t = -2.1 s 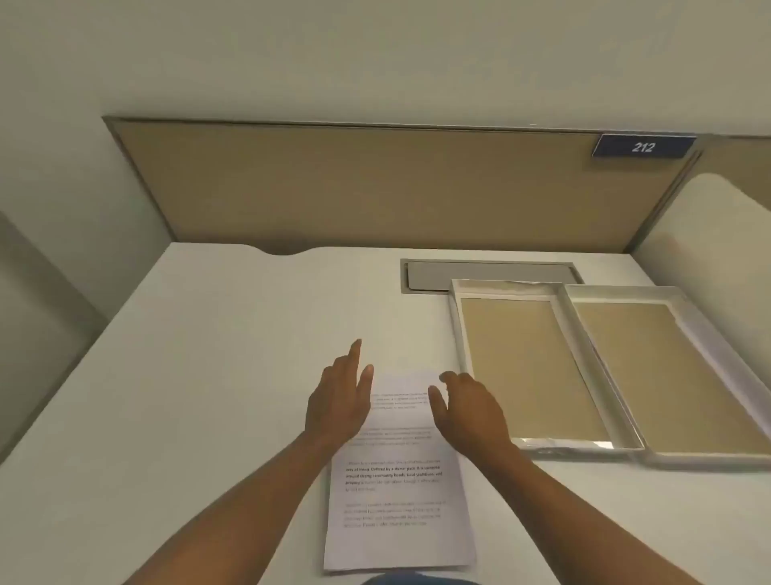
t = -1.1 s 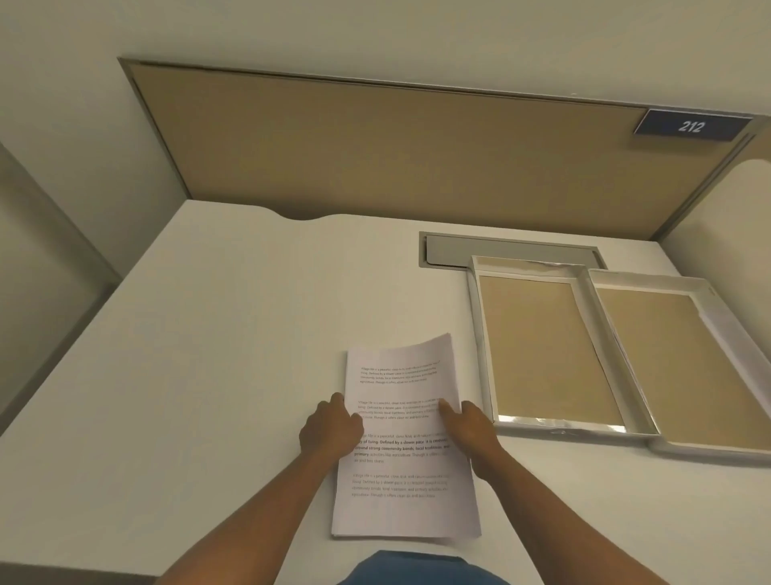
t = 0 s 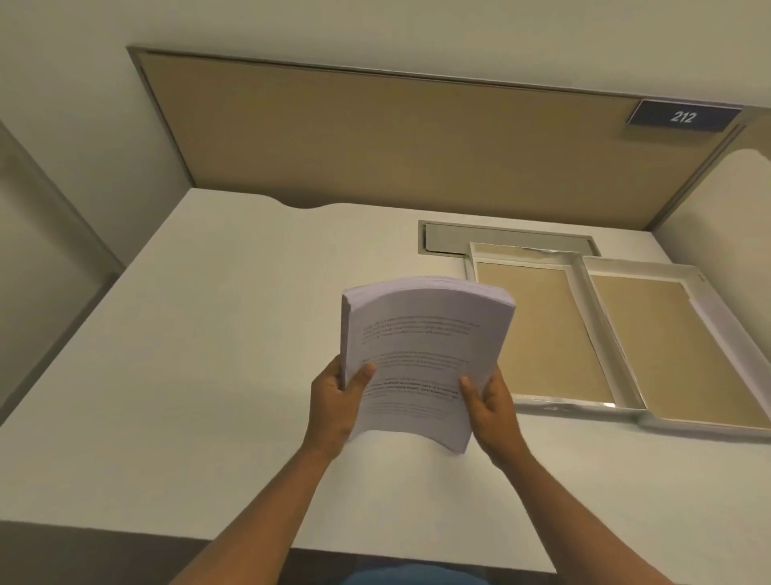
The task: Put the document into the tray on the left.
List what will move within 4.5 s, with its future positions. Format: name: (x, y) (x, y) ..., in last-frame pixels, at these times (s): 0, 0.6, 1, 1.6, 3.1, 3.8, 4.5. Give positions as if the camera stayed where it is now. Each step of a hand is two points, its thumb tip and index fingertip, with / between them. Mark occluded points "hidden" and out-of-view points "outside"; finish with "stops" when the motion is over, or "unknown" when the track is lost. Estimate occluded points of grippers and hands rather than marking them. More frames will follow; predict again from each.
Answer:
stack of printed paper: (419, 364) (424, 380) (418, 375) (489, 334) (543, 325) stops
left hand: (372, 364)/(371, 353) (383, 402)/(381, 396) (389, 418)/(382, 408) (463, 387)/(455, 371) (527, 372)/(492, 354) (530, 391)/(495, 355) (526, 317)/(482, 299)
right hand: (462, 376)/(466, 351) (463, 389)/(470, 360) (456, 417)/(457, 392) (525, 387)/(521, 372) (577, 377)/(600, 349) (578, 394)/(606, 340) (575, 314)/(592, 311)

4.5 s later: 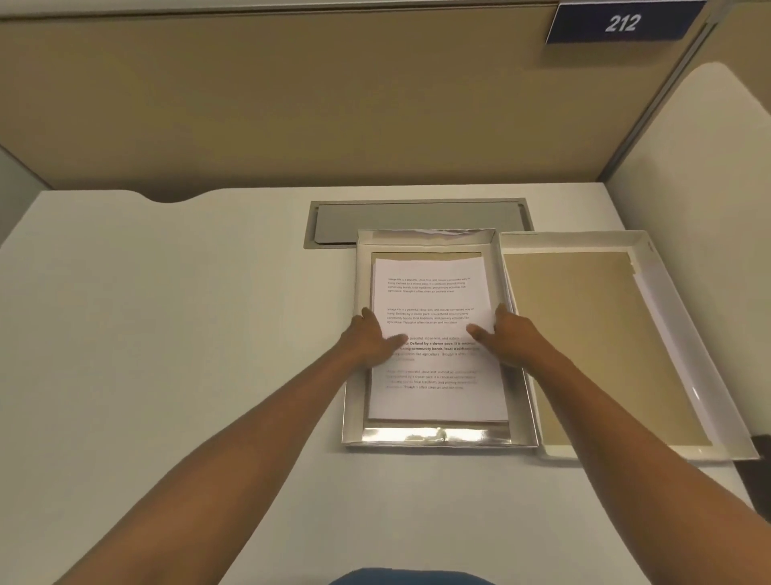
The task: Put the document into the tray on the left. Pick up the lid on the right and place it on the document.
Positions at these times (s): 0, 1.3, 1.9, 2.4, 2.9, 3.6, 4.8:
white cardboard box lid: (612, 341) (612, 341) (610, 344) (610, 342) (615, 345) (586, 207) (435, 316)
left hand: (407, 334)/(366, 308) (374, 276)/(367, 268) (393, 297)/(384, 279) (396, 310)/(394, 292) (394, 326)/(389, 307) (409, 303)/(406, 287) (335, 357)/(346, 373)
right hand: (468, 325)/(498, 313) (501, 269)/(502, 275) (546, 338)/(539, 350) (532, 359)/(536, 375) (551, 372)/(544, 378) (692, 211)/(664, 226) (521, 371)/(531, 363)

